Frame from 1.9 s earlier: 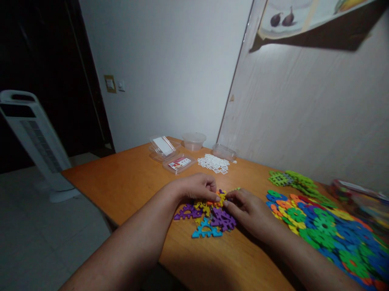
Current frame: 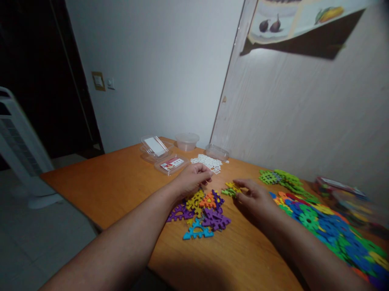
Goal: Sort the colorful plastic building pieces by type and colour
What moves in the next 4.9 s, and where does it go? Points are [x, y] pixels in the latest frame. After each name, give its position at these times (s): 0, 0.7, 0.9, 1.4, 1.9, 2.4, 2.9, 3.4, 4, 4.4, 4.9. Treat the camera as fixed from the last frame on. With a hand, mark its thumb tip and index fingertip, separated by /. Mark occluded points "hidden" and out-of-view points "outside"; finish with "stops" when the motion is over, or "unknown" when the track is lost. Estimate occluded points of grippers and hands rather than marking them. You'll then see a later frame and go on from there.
purple triangular building piece: [213, 215] [213, 215] [213, 215] [213, 215] [213, 215] [215, 213] [223, 195] [221, 192] [224, 185] [222, 183] [233, 176]
left hand: [215, 174]/[210, 176] [216, 175]/[208, 179] [215, 176]/[208, 179] [213, 180]/[208, 182] [214, 199]/[207, 195] [216, 192]/[213, 192] [221, 184]/[215, 186] [219, 185]/[216, 182] [224, 191]/[219, 185] [218, 180]/[213, 176] [217, 173]/[211, 172]
right hand: [239, 194]/[234, 184] [235, 195]/[232, 187] [235, 194]/[232, 186] [233, 195]/[232, 188] [228, 199]/[231, 204] [224, 222]/[226, 219] [228, 201]/[225, 198] [228, 195]/[224, 192] [225, 187]/[228, 195] [223, 189]/[229, 192] [238, 187]/[238, 186]

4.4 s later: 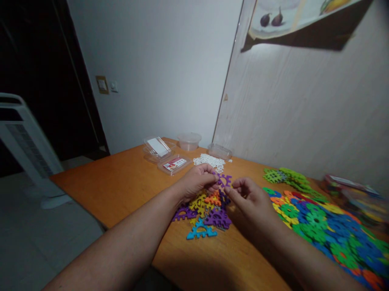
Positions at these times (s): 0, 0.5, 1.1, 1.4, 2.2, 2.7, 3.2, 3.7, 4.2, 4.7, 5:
purple triangular building piece: [224, 182] [235, 175] [234, 187] [232, 187] [232, 187] [232, 187] [232, 187] [232, 187] [232, 187] hidden hidden
orange triangular building piece: [213, 200] [213, 200] [213, 200] [213, 200] [218, 192] [218, 182] [218, 181] [222, 182] [238, 182] [235, 187] [234, 187]
left hand: [221, 180]/[215, 176] [220, 173]/[213, 171] [212, 181]/[211, 182] [212, 187]/[212, 186] [214, 195]/[214, 195] [222, 188]/[217, 182] [227, 185]/[219, 185] [228, 186]/[221, 187] [217, 185]/[215, 186] [216, 196]/[217, 193] [216, 199]/[218, 197]
right hand: [225, 188]/[232, 192] [242, 186]/[241, 185] [244, 193]/[244, 195] [245, 192]/[245, 193] [227, 198]/[223, 193] [223, 199]/[223, 199] [235, 190]/[231, 191] [231, 194]/[226, 190] [246, 190]/[246, 192] [244, 190]/[244, 194] [230, 204]/[227, 199]

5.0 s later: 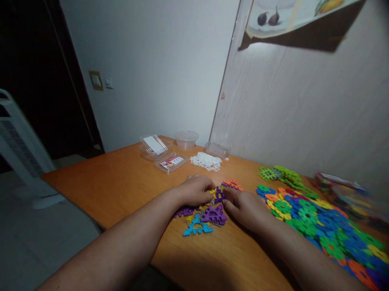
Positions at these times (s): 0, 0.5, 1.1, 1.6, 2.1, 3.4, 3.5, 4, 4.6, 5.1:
dark purple triangular building piece: [219, 195] [222, 190] [221, 182] [235, 177] [232, 184] [232, 185] [232, 185] hidden hidden hidden
purple triangular building piece: [213, 214] [213, 214] [213, 214] [213, 214] [213, 214] [214, 214] [214, 213] [233, 181] stops
left hand: [213, 197]/[214, 195] [212, 193]/[215, 189] [218, 180]/[213, 176] [211, 174]/[209, 173] [210, 180]/[210, 180] [211, 181]/[210, 182] [210, 181]/[210, 182] [208, 178]/[207, 180] [205, 179]/[204, 180] [210, 187]/[208, 187]
right hand: [226, 201]/[223, 197] [226, 197]/[223, 194] [224, 192]/[227, 193] [243, 187]/[243, 189] [239, 190]/[243, 193] [227, 223]/[228, 220] [228, 221]/[232, 221] [241, 189]/[244, 191] [230, 195]/[233, 200] [222, 224]/[217, 212]

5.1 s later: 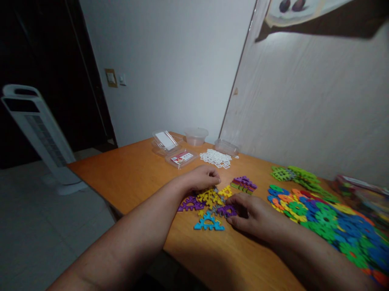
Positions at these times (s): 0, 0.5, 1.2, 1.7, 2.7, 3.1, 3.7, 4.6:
purple triangular building piece: [227, 211] [250, 197] [248, 214] [246, 215] [246, 215] [246, 215] [241, 205] hidden
yellow triangular building piece: [225, 192] [227, 191] [230, 187] [245, 191] [246, 209] [245, 212] [247, 203] [241, 204]
left hand: [221, 183]/[219, 184] [229, 198]/[226, 190] [225, 192]/[227, 187] [241, 199]/[238, 189] [222, 178]/[220, 177] [220, 180]/[219, 177] [211, 199]/[213, 190] [210, 204]/[216, 193]
right hand: [232, 220]/[227, 208] [252, 197]/[248, 203] [256, 201]/[253, 205] [247, 194]/[243, 194] [247, 207]/[245, 208] [243, 218]/[241, 207] [245, 208]/[245, 202] [247, 203]/[243, 201]

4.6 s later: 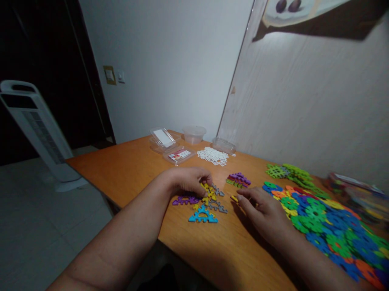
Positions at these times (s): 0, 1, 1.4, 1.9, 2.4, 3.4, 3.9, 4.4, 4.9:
yellow triangular building piece: [208, 192] [217, 196] [229, 188] [235, 184] [238, 185] [241, 200] [239, 199] [239, 199] hidden
yellow triangular building piece: hidden hidden [219, 197] [219, 197] [219, 197] [219, 197] [218, 193] [217, 191] [230, 186]
left hand: [205, 198]/[212, 188] [219, 187]/[221, 185] [226, 185]/[224, 182] [231, 189]/[228, 182] [233, 192]/[235, 190] [215, 193]/[221, 187] [215, 200]/[219, 189] [214, 194]/[220, 189] [228, 187]/[227, 181]
right hand: [240, 198]/[237, 196] [224, 207]/[227, 208] [236, 193]/[239, 188] [236, 190]/[238, 184] [235, 190]/[239, 184] [245, 207]/[242, 197] [243, 206]/[240, 195] [242, 204]/[241, 194] [247, 188]/[242, 188]

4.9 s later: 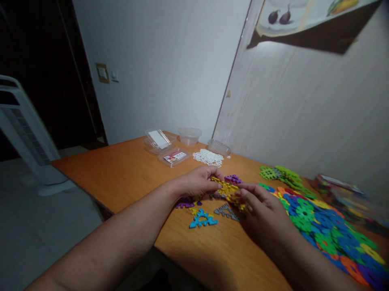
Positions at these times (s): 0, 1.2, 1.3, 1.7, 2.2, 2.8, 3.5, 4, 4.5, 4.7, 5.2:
yellow triangular building piece: [226, 188] hidden hidden [236, 200] [232, 199] stops
gray triangular building piece: [220, 195] [220, 195] [220, 195] [217, 193] [217, 189] [235, 187] [234, 194] [239, 193] [238, 197] stops
left hand: [223, 189]/[222, 183] [216, 197]/[220, 189] [216, 198]/[220, 189] [212, 197]/[219, 190] [214, 194]/[219, 188] [235, 186]/[231, 184] [231, 191]/[228, 186] [228, 182]/[225, 177] [224, 185]/[222, 183] [224, 186]/[222, 184] [224, 191]/[223, 189]

